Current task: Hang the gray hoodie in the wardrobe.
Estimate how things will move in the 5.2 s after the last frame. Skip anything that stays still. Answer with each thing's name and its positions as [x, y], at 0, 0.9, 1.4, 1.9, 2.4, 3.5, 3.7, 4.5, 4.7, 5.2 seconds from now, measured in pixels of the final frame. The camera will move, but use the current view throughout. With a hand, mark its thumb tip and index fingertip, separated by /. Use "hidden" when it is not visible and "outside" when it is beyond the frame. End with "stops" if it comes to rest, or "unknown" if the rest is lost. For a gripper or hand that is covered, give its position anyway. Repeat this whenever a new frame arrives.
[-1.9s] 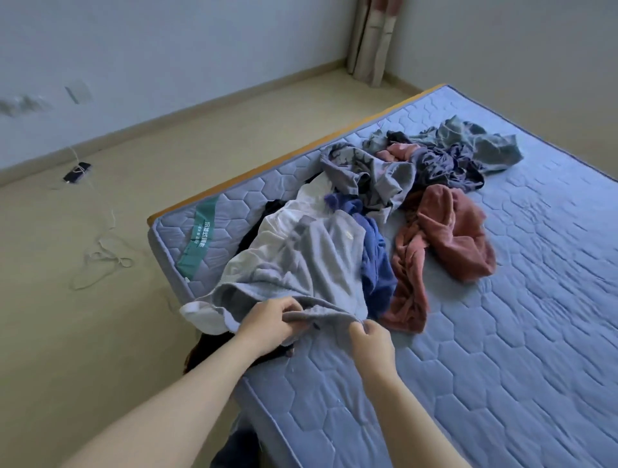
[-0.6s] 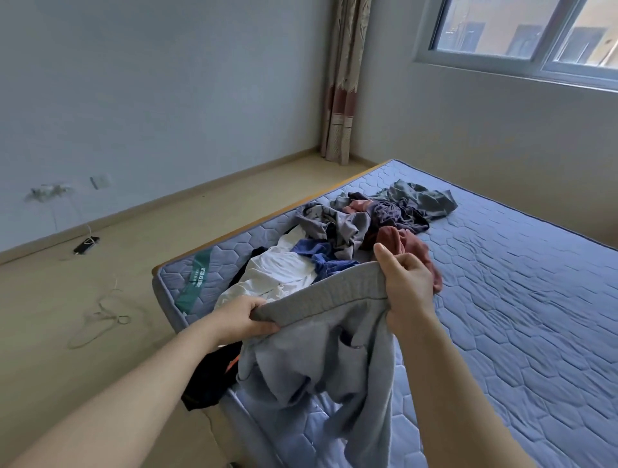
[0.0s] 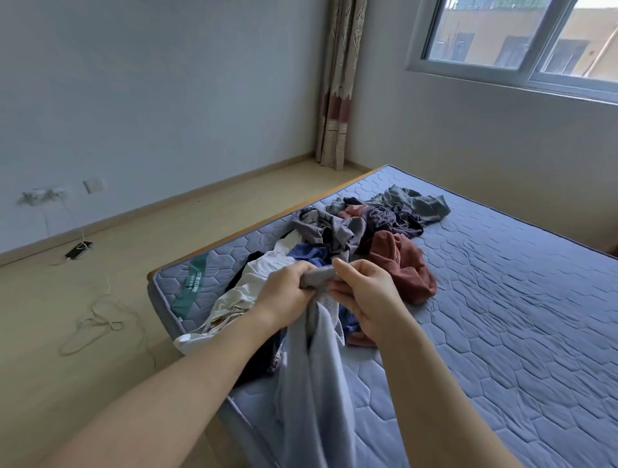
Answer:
gray sweatshirt-fabric garment (hoodie): [317, 371] [209, 317] [168, 377] outside hidden hidden hidden hidden hidden hidden
left hand: [312, 286]/[323, 273] [141, 240]/[138, 233] outside/[13, 372] unknown
right hand: [330, 261]/[338, 273] [235, 277]/[237, 273] [170, 329]/[168, 322] outside unknown

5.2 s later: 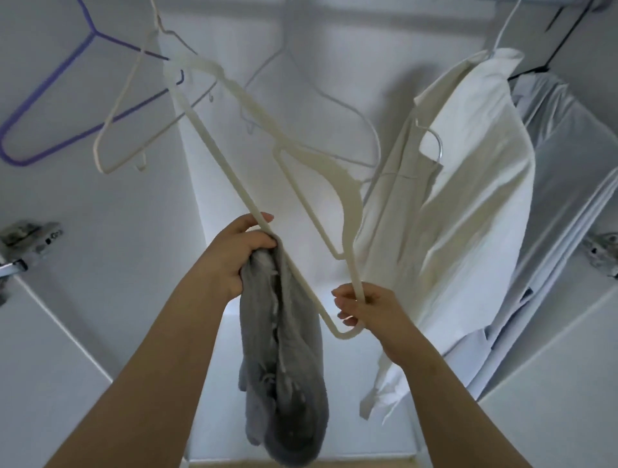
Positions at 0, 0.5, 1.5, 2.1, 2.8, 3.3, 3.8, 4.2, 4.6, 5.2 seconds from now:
gray sweatshirt-fabric garment (hoodie): [283, 352] [278, 371] [248, 352] [261, 355] [246, 368] [245, 354] [238, 347] [228, 371] [239, 360] [251, 375]
cream plastic hanger with metal hook: [295, 193] [343, 257] [331, 313] [353, 298] [367, 248] [375, 227] [316, 191] [282, 272] [269, 271] [270, 274]
left hand: [273, 239]/[279, 217] [272, 260]/[284, 252] [250, 232]/[259, 227] [291, 242]/[277, 239] [277, 216]/[256, 209] [281, 203]/[258, 198] [216, 179]/[195, 182] [196, 253]/[176, 249] [184, 264]/[155, 271] [201, 264]/[181, 272]
right hand: [335, 299]/[331, 295] [378, 257]/[343, 257] [331, 283]/[306, 299] [368, 267]/[355, 284] [278, 286]/[271, 274] [260, 343]/[262, 325] [331, 400]/[320, 381] [363, 357]/[367, 356] [377, 338]/[373, 331] [322, 308]/[323, 299]

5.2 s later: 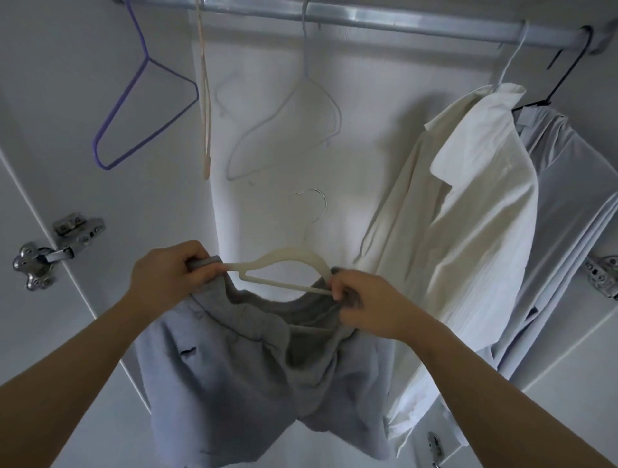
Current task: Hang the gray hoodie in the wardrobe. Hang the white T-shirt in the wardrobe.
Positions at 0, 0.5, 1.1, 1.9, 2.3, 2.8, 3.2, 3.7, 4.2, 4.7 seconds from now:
gray sweatshirt-fabric garment (hoodie): [266, 367] [262, 363] [277, 357] [390, 304] [411, 222] [406, 209] [408, 213] [405, 218] [403, 205] [403, 205]
cream plastic hanger with metal hook: [288, 275] [285, 277] [299, 282] [379, 211] [444, 85] [423, 80] [424, 85] [426, 88] [430, 89] hidden
left hand: [225, 263]/[207, 269] [214, 253]/[201, 266] [267, 251]/[272, 255] [324, 227]/[325, 231] [352, 155]/[356, 158] [353, 145]/[359, 161] [360, 163]/[365, 170] [364, 176]/[372, 179] [407, 243]/[407, 248] outside
right hand: [334, 309]/[336, 300] [345, 293]/[348, 292] [344, 300]/[354, 304] [398, 245]/[393, 255] [459, 126]/[446, 142] [437, 102]/[426, 117] [436, 122]/[432, 130] [448, 123]/[444, 133] [445, 244]/[436, 246] outside

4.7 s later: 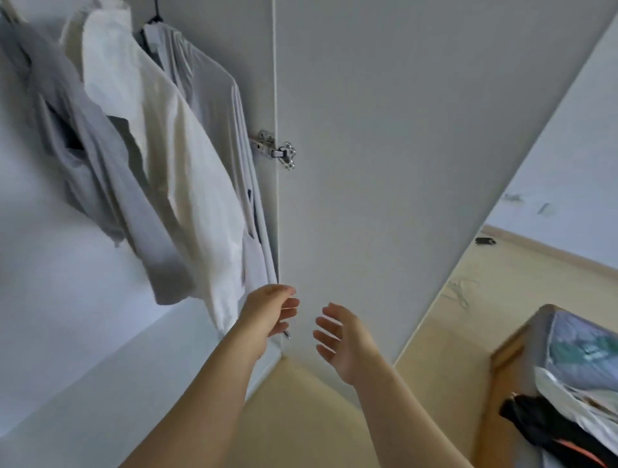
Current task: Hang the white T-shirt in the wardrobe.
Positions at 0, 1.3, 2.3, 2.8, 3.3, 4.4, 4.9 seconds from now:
white T-shirt: [584, 410] [584, 410] outside outside outside outside outside
left hand: [293, 289]/[299, 293] outside outside outside outside outside outside
right hand: [324, 309]/[319, 316] outside outside outside outside outside outside

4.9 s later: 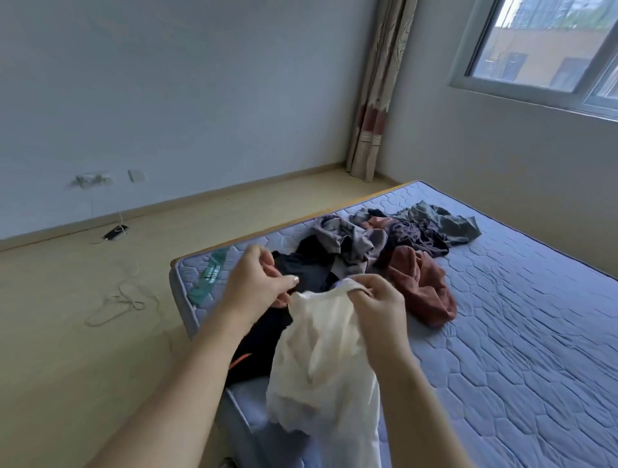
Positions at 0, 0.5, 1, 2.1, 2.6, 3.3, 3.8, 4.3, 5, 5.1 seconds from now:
white T-shirt: [326, 371] [258, 383] [132, 406] hidden hidden hidden hidden hidden hidden hidden
left hand: [297, 274]/[279, 260] [213, 298]/[224, 291] outside unknown
right hand: [350, 284]/[342, 277] [270, 301]/[262, 297] [185, 295]/[169, 285] unknown

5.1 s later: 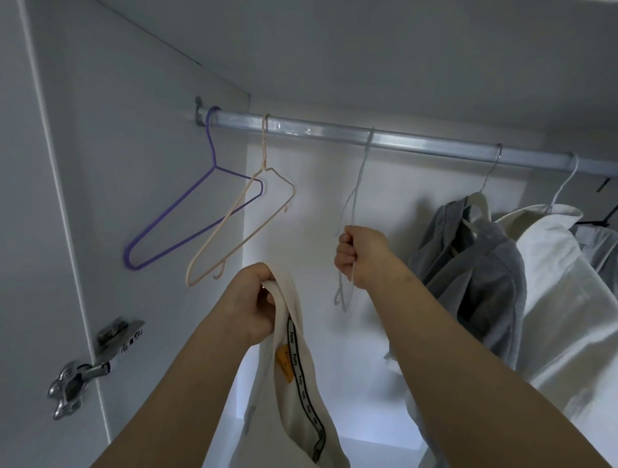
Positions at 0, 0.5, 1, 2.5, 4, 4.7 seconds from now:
white T-shirt: [290, 396] [284, 427] outside outside outside outside
thin white wire hanger: [348, 236] [350, 262] [382, 367] outside [421, 365] [330, 344]
left hand: [283, 278]/[270, 276] [280, 297]/[271, 302] [295, 368]/[304, 359] [266, 339]/[272, 335] [370, 333]/[363, 325] [277, 325]/[267, 307]
right hand: [344, 235]/[347, 233] [356, 273]/[351, 263] [397, 431]/[421, 465] [443, 447]/outside [373, 391]/[372, 407] [404, 433]/[406, 434]

